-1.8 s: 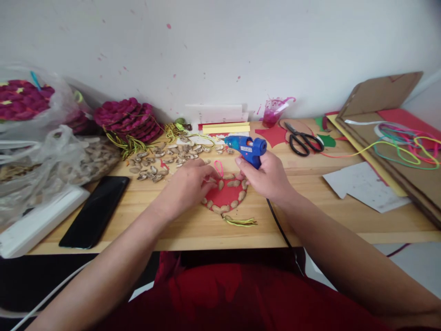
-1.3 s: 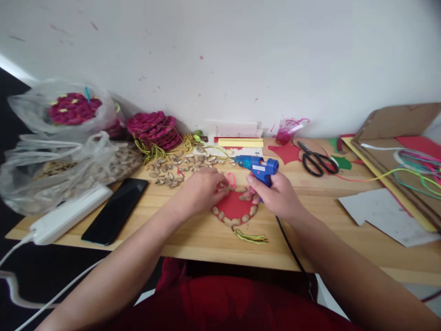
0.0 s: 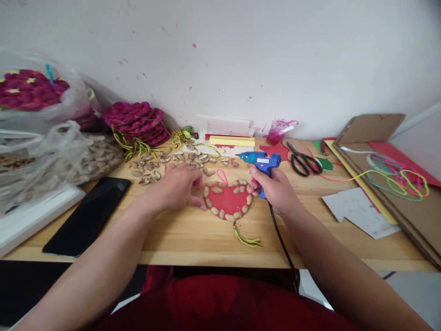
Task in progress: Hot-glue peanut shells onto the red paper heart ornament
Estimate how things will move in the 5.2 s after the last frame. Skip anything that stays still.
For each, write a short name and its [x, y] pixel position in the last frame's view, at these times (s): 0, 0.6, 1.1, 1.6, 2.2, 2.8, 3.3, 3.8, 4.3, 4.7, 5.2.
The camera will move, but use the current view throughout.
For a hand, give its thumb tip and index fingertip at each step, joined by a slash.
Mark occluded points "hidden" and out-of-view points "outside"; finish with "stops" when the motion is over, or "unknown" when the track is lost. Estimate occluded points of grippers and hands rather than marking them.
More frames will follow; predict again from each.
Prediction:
blue hot glue gun: [263, 163] [267, 159] [267, 158] [270, 158] [267, 159] stops
left hand: [205, 205]/[195, 189] [189, 159]/[184, 167] [132, 154]/[141, 152] [149, 155]/[158, 153] [165, 161]/[167, 161] [179, 165]/[179, 163] [192, 177]/[196, 176] [192, 173]/[193, 174] [166, 172]/[175, 169] [170, 168]/[173, 166] [171, 163]/[173, 162]
right hand: [246, 166]/[252, 178] [251, 161]/[256, 169] [249, 164]/[256, 168] [253, 161]/[258, 170] [248, 165]/[255, 172] stops

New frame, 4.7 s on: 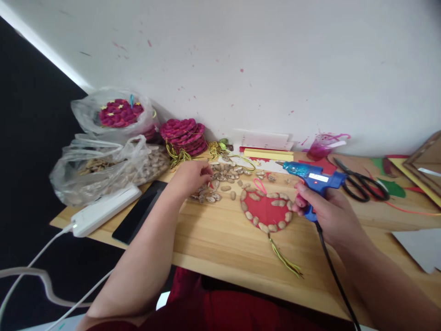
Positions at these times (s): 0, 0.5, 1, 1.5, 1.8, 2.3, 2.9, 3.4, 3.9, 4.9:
left hand: [208, 177]/[211, 176] [210, 174]/[211, 172] [203, 161]/[199, 156] [199, 158]/[206, 154] [215, 176]/[217, 173] [226, 201]/[232, 204] [219, 183]/[223, 185] [217, 200]/[221, 198] [219, 191]/[219, 191] [218, 197]/[226, 196]

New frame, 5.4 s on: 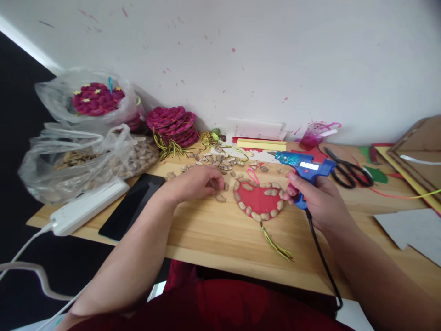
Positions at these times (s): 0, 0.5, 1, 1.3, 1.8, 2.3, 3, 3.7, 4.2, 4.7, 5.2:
blue hot glue gun: [306, 168] [308, 168] [310, 167] [311, 167] [319, 166] [317, 167] [316, 167] [315, 166] [315, 167] [313, 167] [312, 167]
left hand: [212, 190]/[221, 190] [202, 160]/[203, 163] [195, 167]/[199, 168] [193, 176]/[201, 178] [186, 185]/[190, 185] [192, 184]/[196, 185] [209, 182]/[213, 183] [212, 176]/[213, 177] [215, 178]/[215, 178] [210, 179]/[216, 178] [216, 179]/[221, 180]
right hand: [286, 173]/[289, 179] [287, 173]/[292, 179] [287, 172]/[292, 177] [289, 171]/[293, 177] [295, 170]/[297, 175] [293, 171]/[295, 178] stops

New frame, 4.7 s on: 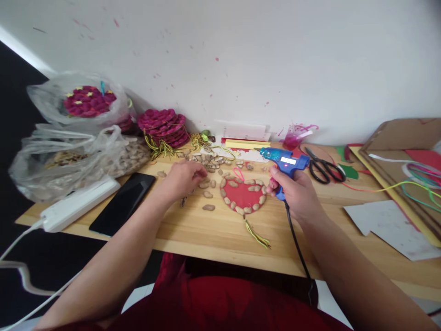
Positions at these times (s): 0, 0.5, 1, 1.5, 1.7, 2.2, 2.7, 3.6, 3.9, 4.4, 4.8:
blue hot glue gun: [286, 163] [284, 163] [285, 163] [285, 163] [284, 163] [281, 164] [280, 164] [277, 165] [288, 165] [292, 172] [289, 173]
peanut shell half: hidden hidden hidden hidden hidden hidden hidden hidden [211, 159] [233, 157] [234, 157]
left hand: [198, 177]/[205, 176] [204, 177]/[209, 178] [204, 177]/[206, 177] [195, 170]/[201, 168] [197, 174]/[203, 173] [200, 175]/[203, 177] [201, 174]/[203, 177] [199, 176]/[201, 176] [211, 161]/[208, 162] [234, 162]/[230, 166] [234, 160]/[231, 162]
right hand: [268, 167]/[272, 175] [265, 166]/[272, 175] [266, 167]/[272, 174] [266, 166]/[273, 176] [266, 167]/[272, 177] [264, 169]/[270, 179] [269, 167]/[268, 177] [270, 166]/[265, 175] [279, 168]/[268, 177] [283, 177]/[270, 187] [278, 180]/[266, 186]

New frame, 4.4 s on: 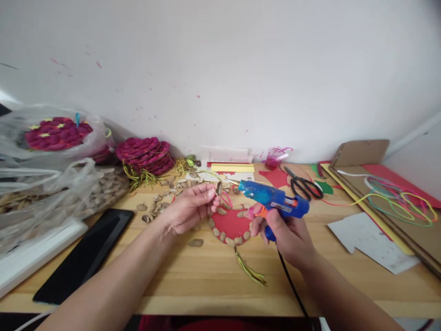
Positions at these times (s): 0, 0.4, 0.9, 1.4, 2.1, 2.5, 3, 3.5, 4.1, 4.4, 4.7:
right hand: [268, 208]/[257, 217] [264, 210]/[253, 216] [258, 214]/[251, 221] stops

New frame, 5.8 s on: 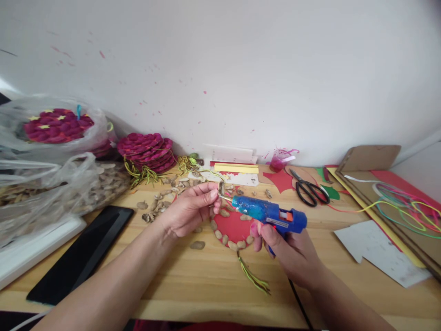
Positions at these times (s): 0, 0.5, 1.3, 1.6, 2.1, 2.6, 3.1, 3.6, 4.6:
blue hot glue gun: [271, 215] [271, 215] [272, 214] [272, 214] [276, 196] [268, 197] [265, 199] stops
peanut shell half: [221, 188] [220, 187] [220, 187] [220, 187] [227, 201] [226, 218] stops
left hand: [220, 194]/[217, 195] [220, 193]/[216, 194] [219, 192]/[215, 196] [221, 193]/[216, 197] [225, 202]/[223, 200] [225, 218]/[226, 221] [221, 222]/[228, 222] stops
right hand: [260, 224]/[258, 241] [260, 223]/[257, 240] [260, 222]/[258, 239] [260, 220]/[257, 235] [265, 198]/[259, 211] [258, 200]/[255, 210] [255, 200]/[254, 214] stops

